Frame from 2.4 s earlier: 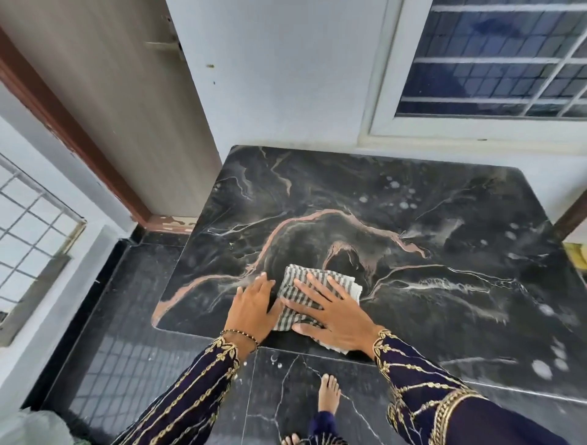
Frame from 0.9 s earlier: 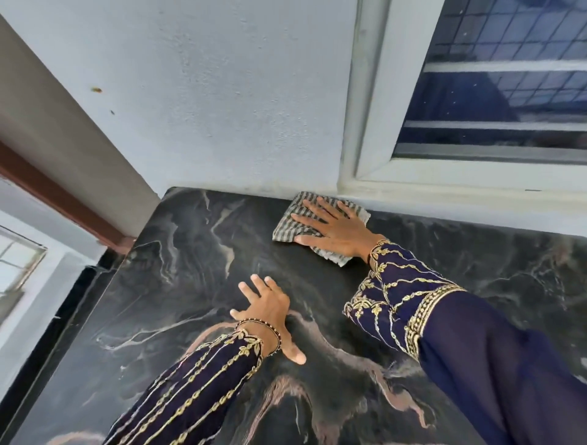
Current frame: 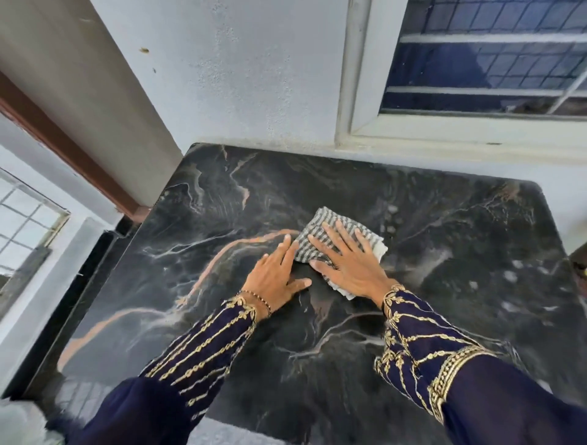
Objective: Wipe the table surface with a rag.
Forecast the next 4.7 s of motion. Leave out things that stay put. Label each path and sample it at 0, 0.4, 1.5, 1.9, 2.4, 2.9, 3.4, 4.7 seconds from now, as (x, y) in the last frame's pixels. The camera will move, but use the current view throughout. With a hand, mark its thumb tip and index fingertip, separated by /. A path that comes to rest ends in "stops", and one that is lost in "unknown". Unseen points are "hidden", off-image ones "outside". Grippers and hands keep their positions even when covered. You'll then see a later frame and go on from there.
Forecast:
checkered rag: (339, 250) (326, 356) (380, 287) (382, 200) (394, 183) (415, 208) (406, 307) (464, 359)
left hand: (310, 277)/(294, 236) (286, 378)/(281, 326) (372, 332)/(338, 269) (363, 284)/(322, 220) (365, 284)/(321, 222) (365, 284)/(323, 221) (373, 328)/(352, 292) (425, 372)/(396, 322)
right hand: (314, 262)/(312, 233) (294, 382)/(290, 338) (361, 309)/(348, 274) (369, 215)/(359, 191) (383, 192)/(374, 170) (397, 219)/(392, 194) (385, 331)/(374, 292) (446, 380)/(425, 342)

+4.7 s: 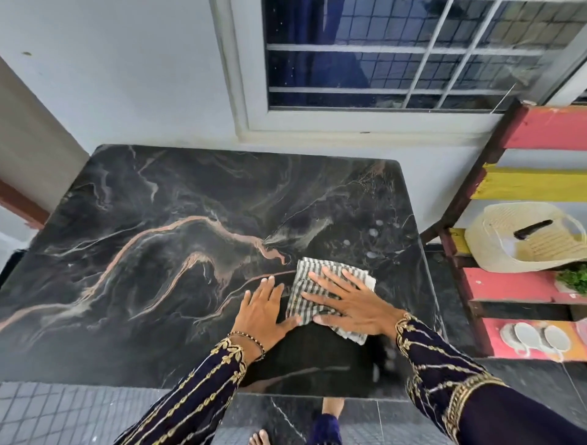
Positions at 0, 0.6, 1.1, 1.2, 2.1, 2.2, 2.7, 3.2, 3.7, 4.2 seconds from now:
checkered rag: (330, 297) (329, 192) (333, 173) (348, 173) (358, 272) (359, 290) (367, 369) (418, 387) (404, 298) (387, 219)
left hand: (299, 312)/(281, 279) (322, 241)/(287, 191) (319, 242)/(285, 196) (320, 242)/(286, 196) (326, 287)/(307, 263) (324, 306)/(304, 280) (334, 354)/(313, 324) (372, 347)/(353, 314) (381, 295)/(362, 273) (394, 245)/(357, 205)
right hand: (318, 315)/(303, 291) (323, 202)/(311, 186) (326, 178)/(317, 163) (339, 177)/(331, 162) (349, 293)/(336, 266) (350, 314)/(335, 285) (363, 405)/(341, 377) (423, 415)/(398, 389) (409, 314)/(387, 298) (390, 229)/(373, 216)

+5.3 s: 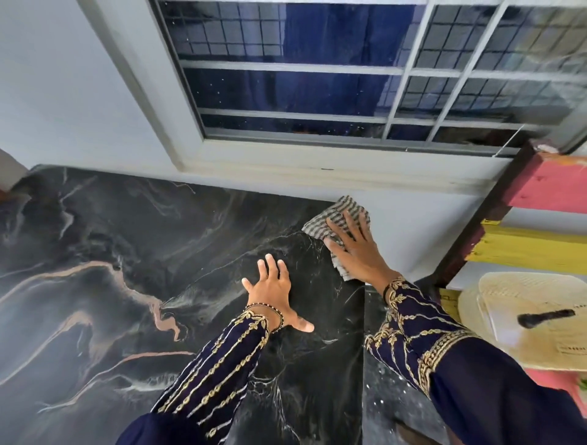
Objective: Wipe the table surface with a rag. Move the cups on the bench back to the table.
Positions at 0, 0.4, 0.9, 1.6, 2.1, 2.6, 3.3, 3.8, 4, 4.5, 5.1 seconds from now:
checkered rag: (338, 232) (336, 302) (393, 382) (569, 364) (540, 326) stops
white cup: outside outside outside outside outside outside outside (432, 428) (296, 424) (50, 378) (26, 344)
white cup: outside outside outside outside outside outside outside (487, 429) (361, 430) (116, 388) (91, 353)
left hand: (310, 330)/(280, 259) (311, 326)/(296, 279) (381, 384)/(375, 339) (540, 391)/(520, 361) (519, 406)/(503, 389) outside/(502, 432) (504, 444)/(494, 428) (420, 423)/(412, 415) (275, 423)/(281, 420) (28, 377)/(39, 370) (5, 339)/(15, 337)
right hand: (328, 241)/(330, 220) (330, 322)/(329, 291) (405, 396)/(399, 368) outside outside (569, 442)/(567, 425) outside/(545, 443) outside/(481, 391) outside/(359, 384) (88, 414)/(131, 355) (67, 374)/(108, 326)

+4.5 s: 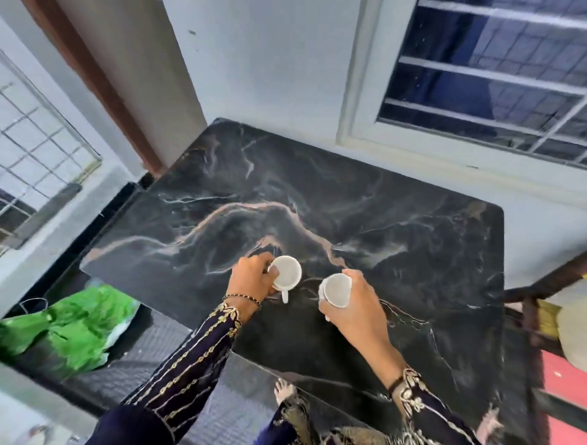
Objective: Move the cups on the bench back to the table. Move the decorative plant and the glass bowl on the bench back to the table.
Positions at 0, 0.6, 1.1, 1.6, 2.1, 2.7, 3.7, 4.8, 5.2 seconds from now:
white cup: (284, 273) (252, 249) stops
white cup: (336, 291) (303, 266) stops
small green potted plant: outside outside outside outside outside outside outside (426, 275) (387, 209)
clear glass bowl: outside outside outside outside outside outside outside (445, 302) (415, 221)
left hand: (275, 268)/(274, 267) (243, 241)/(244, 242) (244, 236)/(240, 230) (318, 241)/(312, 231) (503, 307)/(492, 292) outside outside (420, 291)/(426, 272) (386, 212)/(388, 201)
right hand: (319, 302)/(342, 273) (288, 275)/(313, 249) (281, 277)/(314, 251) (321, 276)/(346, 258) (493, 317)/(510, 306) outside outside (425, 320)/(447, 275) (401, 231)/(420, 201)

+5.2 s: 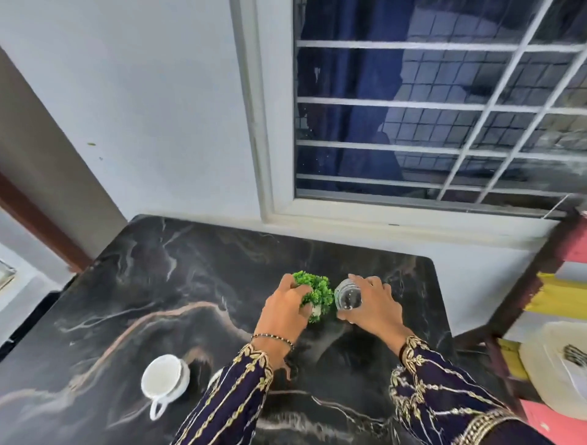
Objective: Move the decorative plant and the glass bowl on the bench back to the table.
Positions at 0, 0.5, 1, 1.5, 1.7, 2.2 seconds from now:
small green potted plant: (313, 294) (262, 273) (203, 253) (168, 233) (171, 232) (155, 229)
clear glass bowl: (349, 295) (331, 279) (337, 282) stops
left hand: (309, 301)/(311, 287) (259, 279)/(262, 265) (193, 256)/(200, 243) (153, 237)/(162, 227) (156, 237)/(164, 225) (148, 251)/(152, 235)
right hand: (336, 312)/(349, 273) (307, 288)/(322, 270) (211, 273)/(218, 256) (166, 248)/(173, 235) (167, 249)/(173, 238) (172, 265)/(183, 262)

